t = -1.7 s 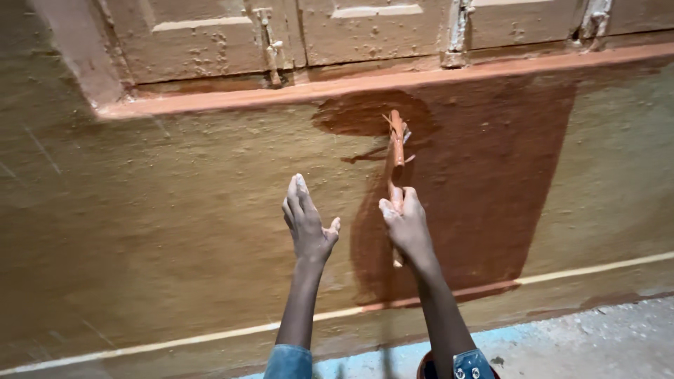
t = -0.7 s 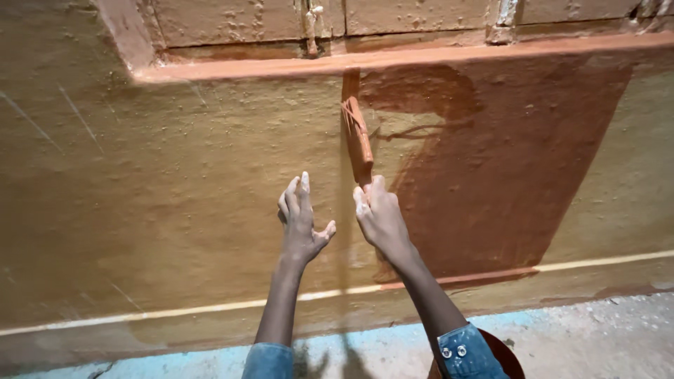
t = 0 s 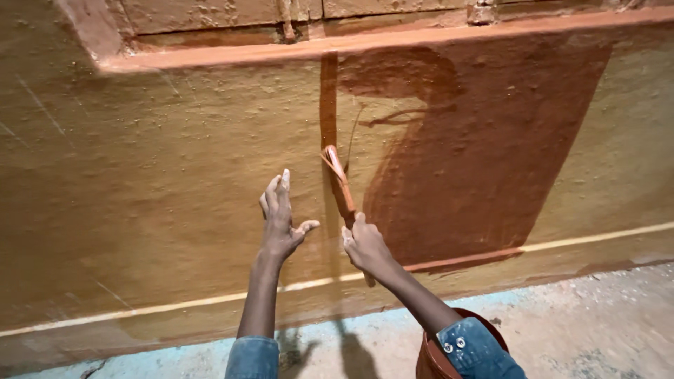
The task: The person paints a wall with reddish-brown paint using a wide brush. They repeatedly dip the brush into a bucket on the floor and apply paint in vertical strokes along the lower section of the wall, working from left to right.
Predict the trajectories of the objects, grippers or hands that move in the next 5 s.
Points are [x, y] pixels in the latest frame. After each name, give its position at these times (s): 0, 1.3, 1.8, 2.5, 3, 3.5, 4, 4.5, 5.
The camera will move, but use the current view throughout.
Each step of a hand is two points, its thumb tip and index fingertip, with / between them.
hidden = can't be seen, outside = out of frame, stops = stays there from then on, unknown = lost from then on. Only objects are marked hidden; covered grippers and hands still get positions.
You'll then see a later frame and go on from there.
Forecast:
wide paint brush: [345, 196] [356, 297] [379, 280] [440, 171] [378, 286] [378, 286] [399, 286] [354, 295] [350, 302]
left hand: [320, 226]/[286, 172] [313, 223]/[278, 190] [321, 232]/[292, 196] [327, 202]/[304, 167] [325, 289]/[332, 277] [325, 297]/[326, 282] [322, 296]/[321, 281] [315, 300]/[317, 292] [314, 297]/[308, 274]
right hand: [345, 227]/[357, 227] [366, 321]/[369, 325] [397, 289]/[397, 288] [448, 217]/[460, 220] [385, 305]/[387, 310] [378, 297]/[393, 312] [395, 299]/[397, 323] [350, 309]/[356, 321] [358, 321]/[355, 313]

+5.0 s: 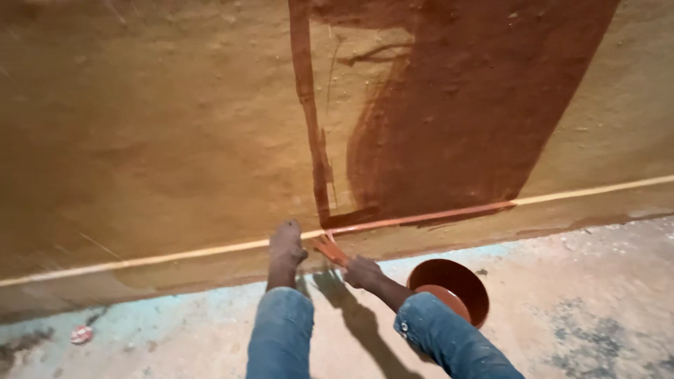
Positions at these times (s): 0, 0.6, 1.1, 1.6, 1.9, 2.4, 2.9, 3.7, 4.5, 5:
wide paint brush: [338, 256] [398, 222] [410, 225] [340, 240] [327, 262] [397, 228] [389, 217] [340, 231] [414, 198] [326, 222]
left hand: [300, 250]/[295, 228] [325, 247]/[324, 221] [323, 249]/[325, 204] [295, 221]/[314, 189] [303, 208]/[321, 180] [300, 208]/[322, 171] [319, 198]/[327, 177] [296, 198]/[308, 172] [306, 196]/[318, 169] [280, 201]/[289, 172]
right hand: [345, 273]/[342, 266] [406, 233]/[410, 232] [394, 233]/[393, 243] [330, 263]/[339, 262] [333, 279]/[340, 281] [393, 249]/[398, 256] [376, 234]/[377, 240] [345, 259]/[348, 261] [396, 215]/[397, 219] [322, 245]/[328, 251]

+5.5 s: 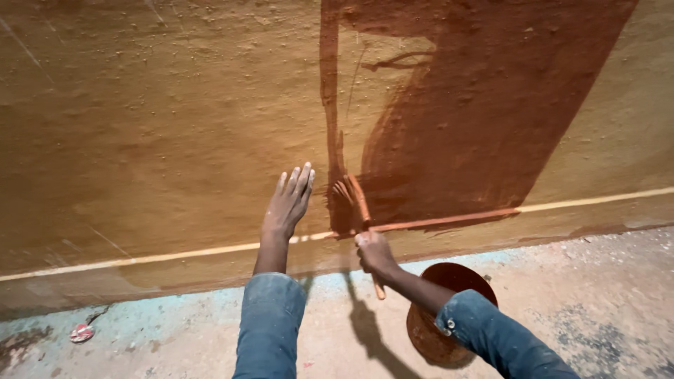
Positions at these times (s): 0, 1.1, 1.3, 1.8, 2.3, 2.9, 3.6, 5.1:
wide paint brush: [363, 213] [326, 243] [331, 260] [380, 193] [434, 97] [367, 217] [370, 201] [391, 165]
left hand: [297, 199]/[310, 171] [276, 198]/[291, 169] [272, 202]/[286, 172] [301, 222]/[306, 172] [313, 202]/[323, 166] [310, 200]/[332, 159] [308, 201]/[327, 161] [307, 195]/[319, 149]
right hand: [357, 238]/[359, 242] [330, 260]/[337, 266] [336, 275]/[343, 279] [380, 203]/[392, 217] [417, 123]/[421, 140] [376, 235]/[385, 239] [374, 213]/[392, 224] [387, 185]/[394, 202]

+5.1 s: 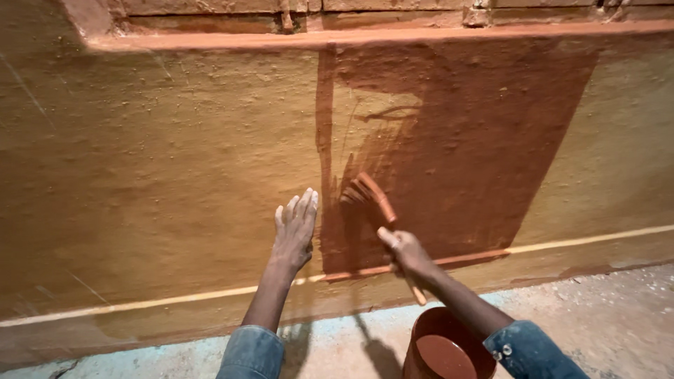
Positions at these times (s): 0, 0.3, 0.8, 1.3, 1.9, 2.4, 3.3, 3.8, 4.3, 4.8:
wide paint brush: [385, 211] [449, 197] [361, 216] [352, 208] [413, 205] [327, 251] [369, 192] [359, 228] [409, 151] [344, 199]
left hand: [301, 240]/[314, 194] [314, 234]/[321, 188] [300, 234]/[301, 178] [301, 246]/[295, 184] [318, 242]/[314, 184] [284, 220]/[277, 179] [315, 228]/[308, 173] [316, 239]/[306, 185] [331, 204]/[323, 156] [286, 213]/[289, 166]
right hand: [382, 230]/[389, 247] [438, 203]/[432, 220] [352, 237]/[356, 249] [345, 225]/[349, 238] [398, 224]/[398, 231] [333, 272]/[343, 279] [371, 226]/[376, 229] [365, 247]/[378, 248] [392, 181]/[400, 185] [350, 226]/[362, 232]

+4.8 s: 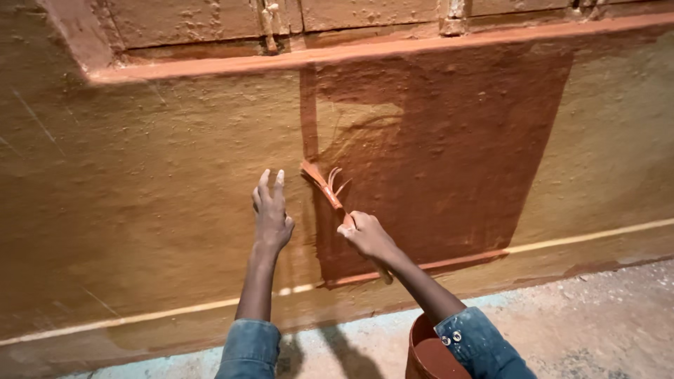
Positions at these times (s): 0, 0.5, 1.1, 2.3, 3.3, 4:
wide paint brush: [334, 201] [382, 183] [373, 192] [388, 156] [455, 121] [317, 228]
left hand: [280, 217]/[281, 173] [318, 213]/[318, 175] [305, 214]/[303, 189] [320, 189]/[316, 165] [306, 184]/[296, 152] [292, 188]/[279, 156]
right hand: [341, 227]/[353, 232] [371, 205]/[373, 212] [362, 212]/[363, 222] [381, 183]/[381, 183] [442, 139]/[437, 156] [316, 241]/[335, 241]

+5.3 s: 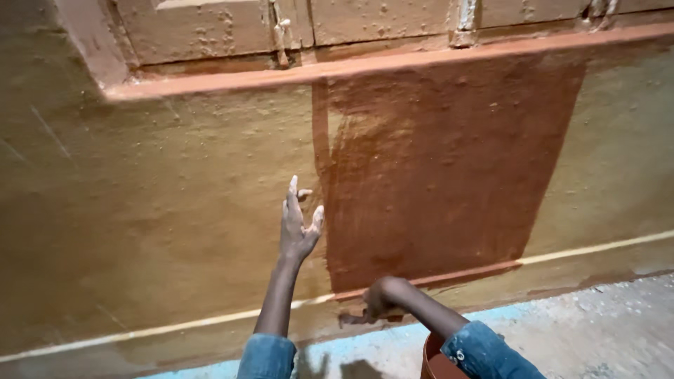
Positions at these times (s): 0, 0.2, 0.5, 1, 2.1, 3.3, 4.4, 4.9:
wide paint brush: [363, 316] [365, 249] [397, 137] [348, 185] [396, 146] [400, 124] [361, 268] [377, 158]
left hand: [321, 208]/[292, 175] [320, 211]/[291, 177] [318, 213]/[289, 179] [322, 212]/[303, 182] [341, 195]/[327, 171] [307, 208]/[295, 198] [313, 205]/[280, 187] [321, 209]/[317, 197]
right hand: [371, 308]/[379, 306] [374, 261]/[382, 257] [397, 167]/[409, 170] [354, 214]/[364, 215] [391, 163]/[385, 178] [400, 147]/[400, 169] [371, 276]/[386, 280] [381, 177]/[389, 191]

